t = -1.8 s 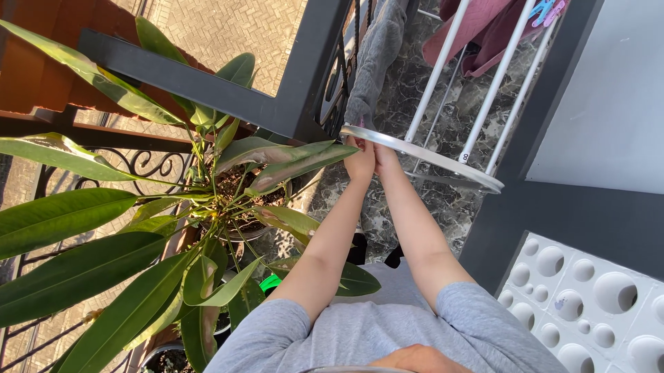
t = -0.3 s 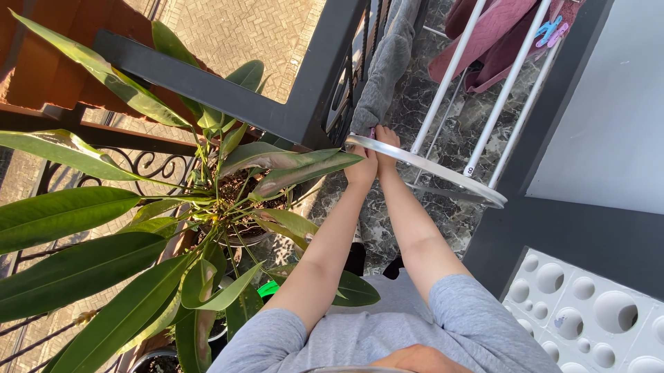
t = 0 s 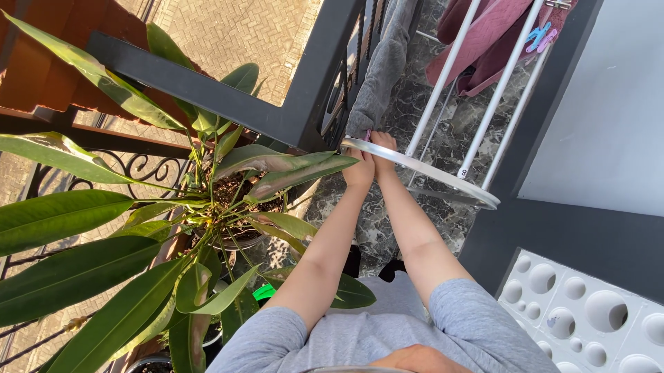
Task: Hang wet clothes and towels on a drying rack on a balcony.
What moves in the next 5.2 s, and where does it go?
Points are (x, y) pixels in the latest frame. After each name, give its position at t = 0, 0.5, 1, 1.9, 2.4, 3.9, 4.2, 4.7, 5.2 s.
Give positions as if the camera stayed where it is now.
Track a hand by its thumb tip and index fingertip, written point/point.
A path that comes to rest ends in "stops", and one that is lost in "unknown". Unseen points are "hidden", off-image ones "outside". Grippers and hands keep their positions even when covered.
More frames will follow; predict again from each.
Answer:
grey cloth: (382, 68) (376, 66) (376, 66) (376, 66) (376, 66) (337, 126) (338, 122) (339, 139) (330, 144)
left hand: (367, 147)/(361, 149) (368, 165)/(357, 154) (368, 204)/(364, 200) (351, 145)/(346, 138) (341, 136)/(333, 131) (328, 140)/(330, 138) (319, 130)/(318, 129) (328, 152)/(324, 146) (306, 167)/(307, 167)
right hand: (363, 139)/(369, 138) (358, 161)/(362, 144) (360, 213)/(364, 204) (417, 120)/(411, 113) (429, 40)/(425, 35) (378, 60)/(378, 57) (371, 35)/(370, 39) (376, 51)/(365, 53) (378, 41)/(372, 46)

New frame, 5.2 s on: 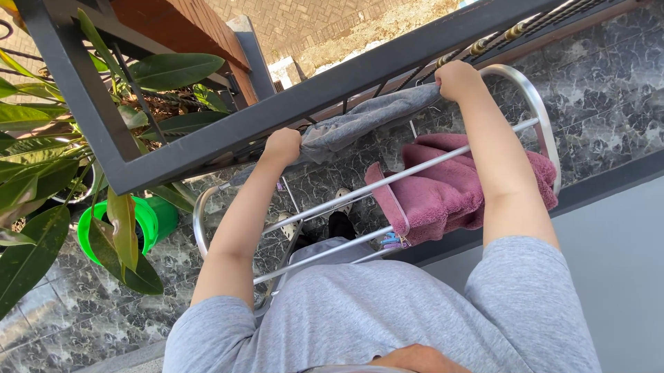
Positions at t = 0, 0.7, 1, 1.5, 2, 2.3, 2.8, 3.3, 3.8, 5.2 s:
grey cloth: (337, 134) (362, 127) (395, 119) (395, 119) (395, 119) (395, 119) (395, 119) (395, 119) (395, 119) (286, 176)
blue clothespin: (390, 239) (390, 239) (390, 239) (390, 239) (483, 241) (486, 239) (488, 245) (492, 190) (468, 103) (494, 115)
left hand: (294, 149)/(296, 149) (339, 145)/(351, 133) (411, 185)/(417, 177) (475, 248)/(478, 244) (470, 236)/(473, 220) (468, 231)/(471, 219) (472, 237)/(476, 223) (480, 181)/(488, 152) (455, 87)/(452, 79) (400, 105)/(398, 105)
right hand: (446, 85)/(439, 84) (435, 128)/(434, 108) (472, 177)/(477, 163) (517, 224)/(515, 226) (464, 237)/(478, 229) (466, 237)/(480, 226) (482, 235)/(474, 221) (487, 182)/(493, 162) (463, 108)/(465, 83) (490, 127)/(490, 114)

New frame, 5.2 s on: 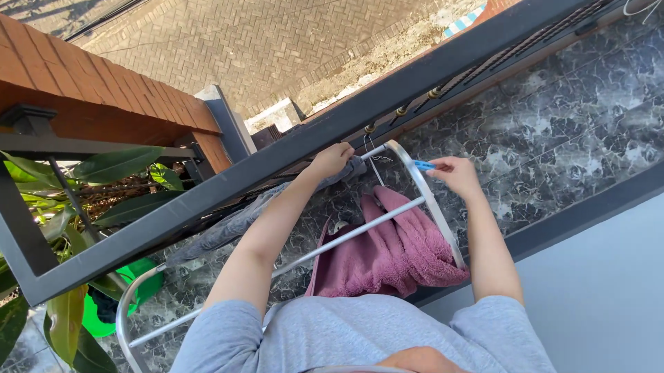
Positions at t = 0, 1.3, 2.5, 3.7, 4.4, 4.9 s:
grey cloth: (259, 209) (256, 210) (251, 210) (263, 200) (266, 194) (260, 196)
blue clothespin: (423, 166) (373, 166) hidden hidden hidden hidden
left hand: (353, 153)/(353, 152) (363, 173)/(356, 160) (370, 170)/(364, 158) (372, 165)/(369, 153) (369, 160)/(360, 149) (369, 158)/(360, 148)
right hand: (428, 173)/(429, 161) (380, 169)/(379, 159) (378, 159)/(374, 148) (378, 154)/(372, 149) (376, 148)/(373, 141) (369, 157)/(369, 136)

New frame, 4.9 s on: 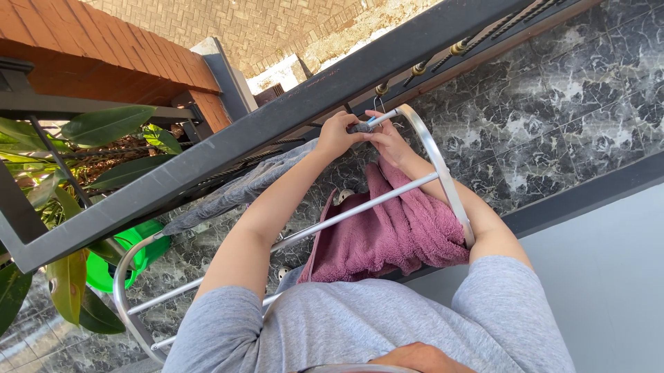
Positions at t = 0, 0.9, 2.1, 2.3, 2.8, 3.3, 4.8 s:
grey cloth: (254, 183) (262, 185) (286, 244) (286, 244) (286, 244) (286, 244) hidden
left hand: (368, 137)/(358, 126) (364, 137)/(367, 117) (225, 227)/(199, 200) (129, 292)/(71, 294) (115, 365)/outside (135, 362)/outside outside
right hand: (368, 135)/(367, 111) (373, 134)/(371, 115) (257, 223)/(222, 194) (183, 274)/(127, 261) (135, 358)/(84, 363) (144, 344)/(105, 349) (73, 366)/(36, 358)

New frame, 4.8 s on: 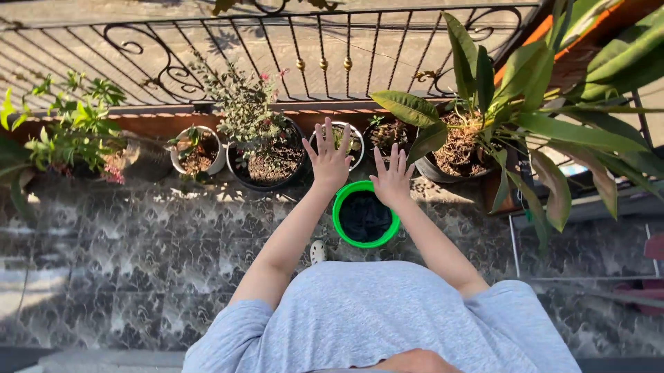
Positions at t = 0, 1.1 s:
left hand: (352, 159)/(348, 126) (338, 176)/(353, 151)
right hand: (371, 175)/(376, 145) (348, 197)/(364, 180)

